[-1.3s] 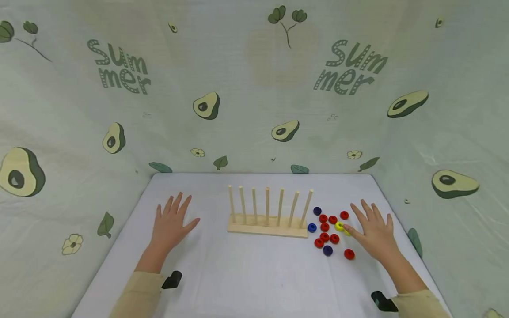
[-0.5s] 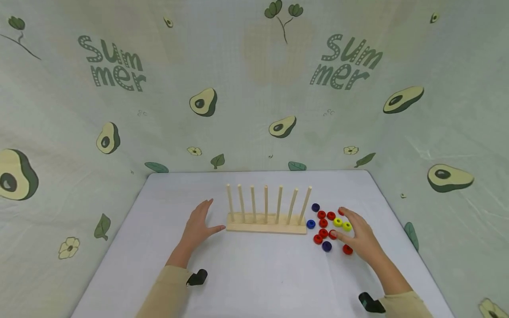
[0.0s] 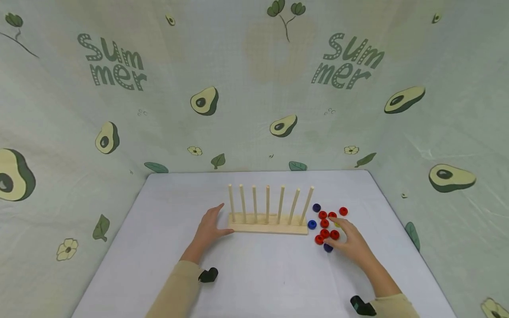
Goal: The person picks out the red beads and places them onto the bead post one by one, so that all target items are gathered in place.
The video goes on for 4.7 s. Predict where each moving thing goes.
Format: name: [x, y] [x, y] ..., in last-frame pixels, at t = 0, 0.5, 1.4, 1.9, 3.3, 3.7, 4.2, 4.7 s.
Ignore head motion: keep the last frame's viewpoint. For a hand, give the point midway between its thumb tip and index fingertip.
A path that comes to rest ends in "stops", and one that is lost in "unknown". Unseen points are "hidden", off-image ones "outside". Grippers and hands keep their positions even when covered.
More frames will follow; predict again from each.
red bead: [319, 239] [319, 239] [319, 239] [318, 236] [307, 224] [301, 219] [293, 207] [284, 196]
right hand: [330, 231] [324, 235] [320, 243] [319, 240] [306, 229] [299, 224] [292, 212] [282, 199]

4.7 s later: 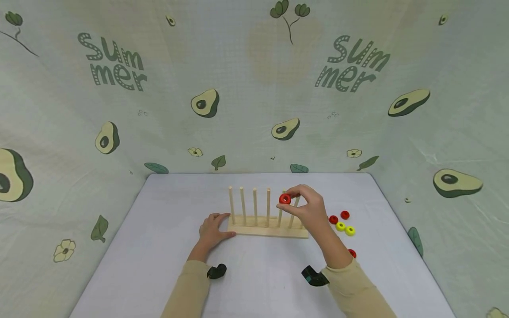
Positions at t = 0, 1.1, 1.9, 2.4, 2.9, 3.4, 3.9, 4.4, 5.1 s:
red bead: [285, 200] [272, 188] [270, 188] [270, 189] [269, 189] [269, 189] [269, 191] [267, 224] [267, 224]
right hand: [283, 203] [270, 191] [268, 189] [269, 190] [268, 191] [268, 191] [269, 192] [269, 193] [278, 189]

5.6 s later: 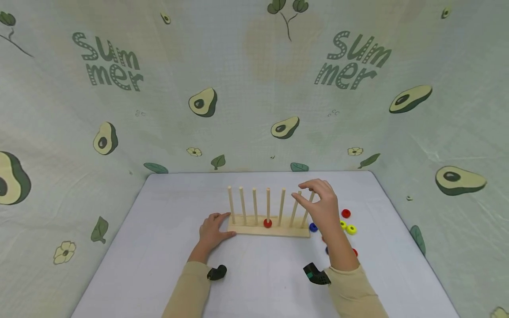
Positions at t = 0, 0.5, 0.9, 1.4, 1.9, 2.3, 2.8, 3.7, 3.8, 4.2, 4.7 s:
right hand: [298, 192] [319, 200] [327, 204] [333, 215] [337, 224] [338, 231] [337, 234] [330, 239] stops

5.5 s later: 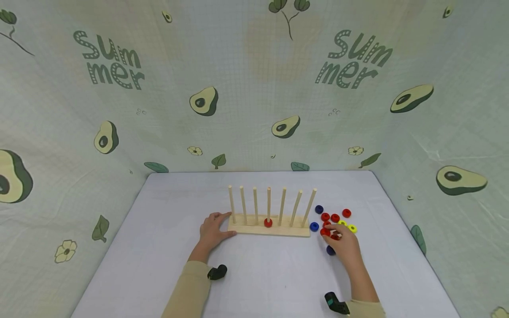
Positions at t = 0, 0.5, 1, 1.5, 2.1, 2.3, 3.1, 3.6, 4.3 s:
red bead: [325, 232] [321, 233] [316, 235] [308, 229] [300, 220] [297, 215] [287, 197] [283, 188] [276, 187]
right hand: [328, 235] [322, 235] [316, 237] [308, 232] [298, 223] [295, 218] [285, 199] [282, 190] [276, 189]

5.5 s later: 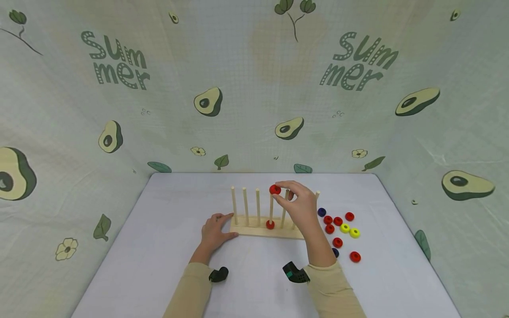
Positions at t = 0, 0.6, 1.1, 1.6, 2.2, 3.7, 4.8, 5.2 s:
red bead: [275, 189] [273, 190] [273, 190] [273, 189] [273, 188] [273, 191] [272, 220] [272, 220]

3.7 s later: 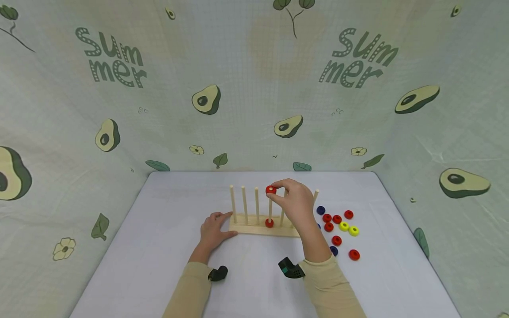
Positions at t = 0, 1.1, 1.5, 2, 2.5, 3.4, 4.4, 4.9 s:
red bead: [271, 190] [270, 220] stops
right hand: [271, 192] [272, 193] [275, 193] [289, 195] [307, 202] [337, 217] [350, 236] [355, 244]

